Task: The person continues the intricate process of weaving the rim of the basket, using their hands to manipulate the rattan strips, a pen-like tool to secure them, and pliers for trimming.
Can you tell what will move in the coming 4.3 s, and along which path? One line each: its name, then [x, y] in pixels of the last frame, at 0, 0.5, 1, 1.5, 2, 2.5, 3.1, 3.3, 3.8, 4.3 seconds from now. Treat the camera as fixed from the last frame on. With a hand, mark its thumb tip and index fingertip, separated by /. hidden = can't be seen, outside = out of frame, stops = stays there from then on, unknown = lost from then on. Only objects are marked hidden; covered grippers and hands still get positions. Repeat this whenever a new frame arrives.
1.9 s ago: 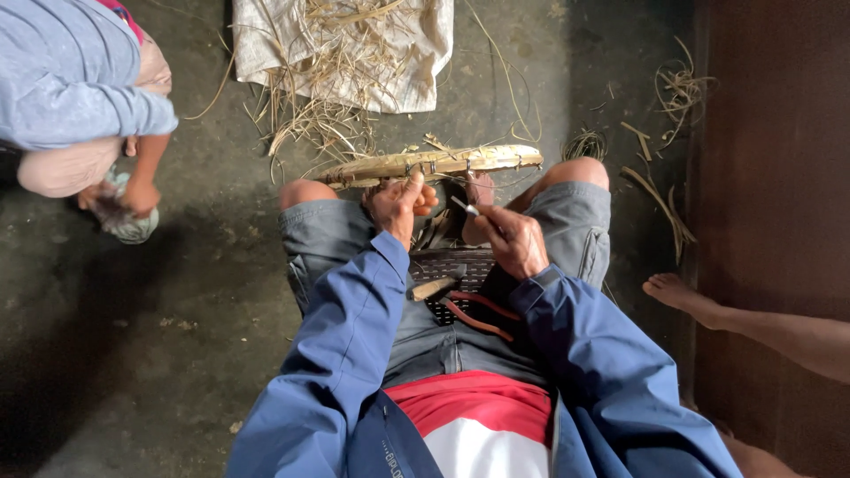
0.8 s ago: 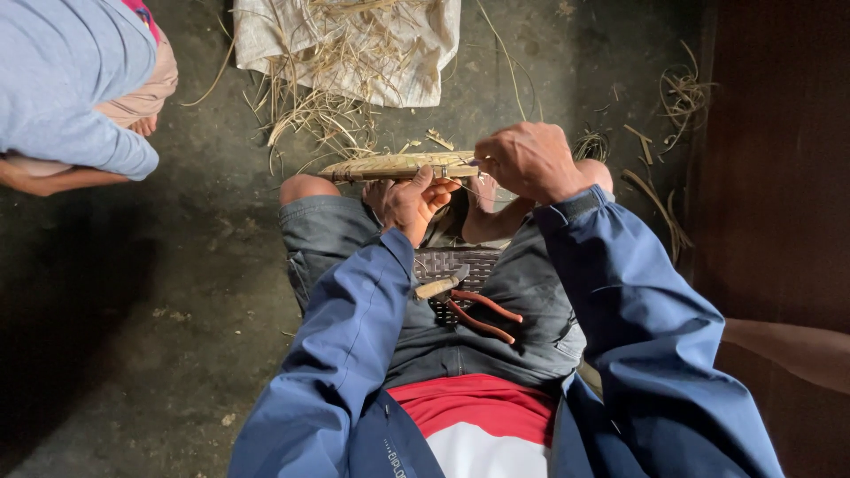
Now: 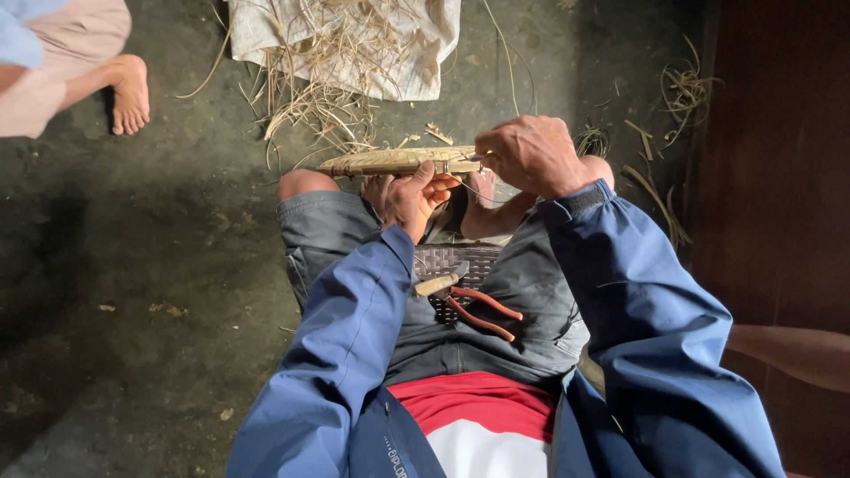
purple and white pen-like tool: [481, 157] [475, 160] [481, 157] [487, 154] [483, 157] [475, 159] [467, 158] [468, 139] [489, 142] [490, 146]
right hand: [488, 160]/[490, 161] [491, 157]/[490, 164] [475, 153]/[481, 158] [490, 155]/[495, 156] [484, 160]/[487, 159] [484, 158]/[492, 161] [473, 159]/[478, 163] [464, 126]/[462, 134] [489, 126]/[497, 123] [488, 133]/[477, 145]

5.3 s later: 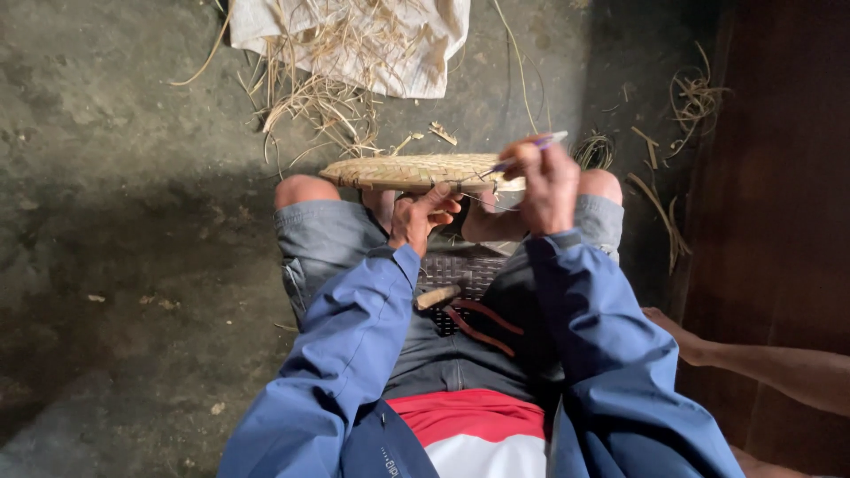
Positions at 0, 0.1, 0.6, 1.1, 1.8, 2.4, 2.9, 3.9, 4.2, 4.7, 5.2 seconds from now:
purple and white pen-like tool: [526, 153] [542, 145] [508, 163] [490, 179] [494, 184] [548, 179] [507, 250] [476, 287] [476, 311] stops
long thin rattan strip: [475, 177] [484, 172] [472, 180] hidden hidden [486, 183] [477, 195] [477, 195] [487, 186] [507, 170] [545, 173]
left hand: [448, 186]/[456, 195] [449, 186]/[454, 193] [449, 188]/[456, 195] [448, 185]/[455, 195] [448, 183]/[456, 192] [444, 183]/[453, 191] [450, 190]/[451, 214] [458, 175]/[463, 169] [460, 178]/[468, 171] [487, 180]/[497, 166] [509, 193]/[510, 188]
right hand: [517, 145]/[508, 151] [532, 135]/[521, 143] [498, 158]/[495, 162] [478, 170]/[481, 174] [486, 176]/[489, 178] [545, 167]/[527, 172] [495, 242]/[503, 230] [486, 268]/[486, 266] [519, 180]/[508, 163] [520, 170]/[530, 171] [595, 154]/[587, 168]

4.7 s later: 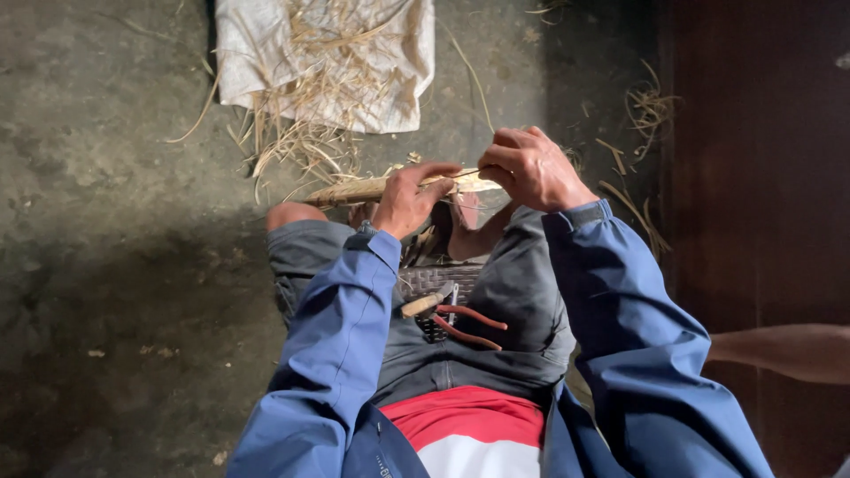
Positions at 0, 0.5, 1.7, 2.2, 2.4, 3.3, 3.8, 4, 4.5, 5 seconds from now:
long thin rattan strip: [467, 173] [499, 170] [604, 169] [648, 213] [615, 215] [458, 300] [451, 438] [490, 444] [483, 442] [483, 437]
left hand: [451, 183]/[459, 170] [469, 189]/[470, 186] [417, 196]/[423, 202] [364, 195]/[375, 206] [368, 218]/[378, 222] [472, 327]/[499, 284] [438, 198]/[438, 177] stops
right hand: [477, 169]/[486, 169] [535, 145]/[531, 159] [790, 151]/[789, 161] unknown

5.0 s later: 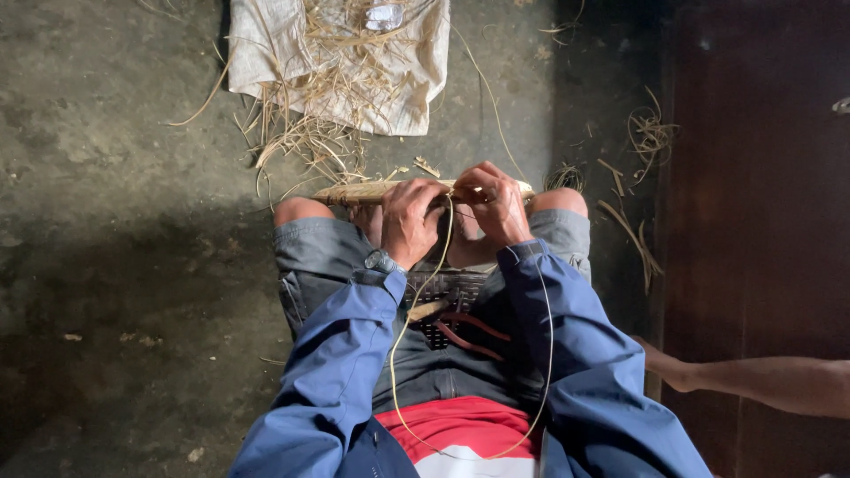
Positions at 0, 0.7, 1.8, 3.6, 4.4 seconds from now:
long thin rattan strip: [471, 457] [458, 454] [386, 390] [475, 308] [474, 218]
right hand: [456, 193]/[454, 189] [454, 194]/[452, 188] [469, 210]/[468, 192] [430, 219]/[431, 206] [430, 207]/[428, 202]

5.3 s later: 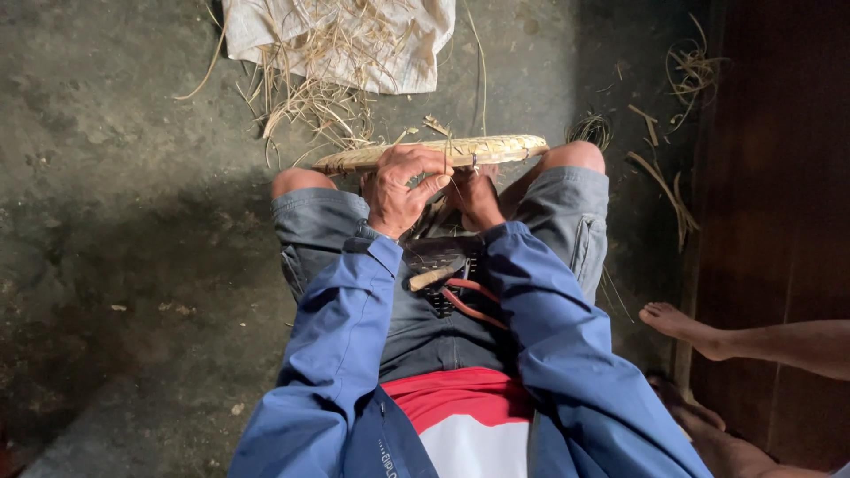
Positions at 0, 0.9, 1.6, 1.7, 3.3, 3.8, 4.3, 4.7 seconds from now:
woven bamboo basket tray: [429, 154] [433, 151] [422, 158] [421, 162] [416, 160] [419, 160] [410, 160] [406, 164]
long thin rattan strip: [452, 179] [457, 183] [450, 190] [447, 190] hidden hidden hidden [635, 349]
right hand: [442, 181]/[444, 178] [451, 182]/[456, 166] [457, 206]/[452, 203] [452, 210]/[448, 206] unknown

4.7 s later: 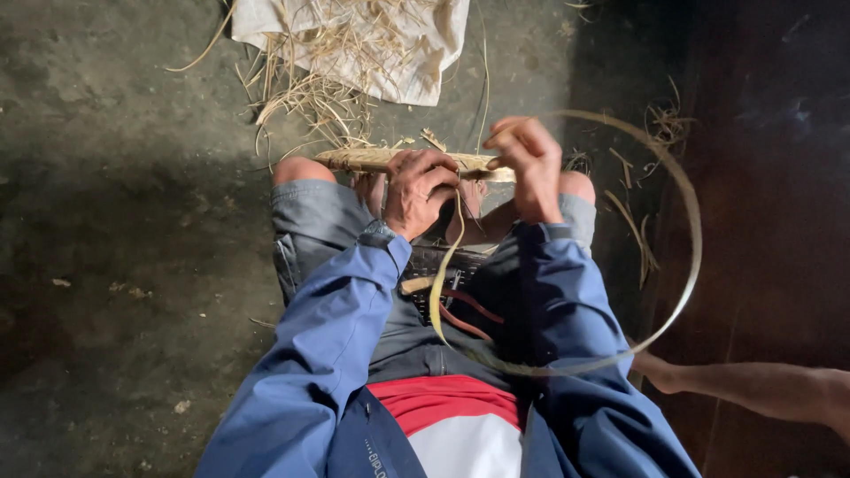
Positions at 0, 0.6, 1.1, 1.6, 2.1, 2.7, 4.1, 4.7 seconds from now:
long thin rattan strip: [624, 355] [522, 472] [512, 473] [477, 453] [400, 270] [452, 215] [436, 260] [471, 203]
right hand: [500, 136]/[501, 137] [466, 172]/[469, 166] [459, 172]/[464, 165] [460, 166]/[463, 162] [462, 163]/[464, 159] [458, 164]/[461, 158] [445, 230]/[442, 225] [447, 196]/[449, 187]

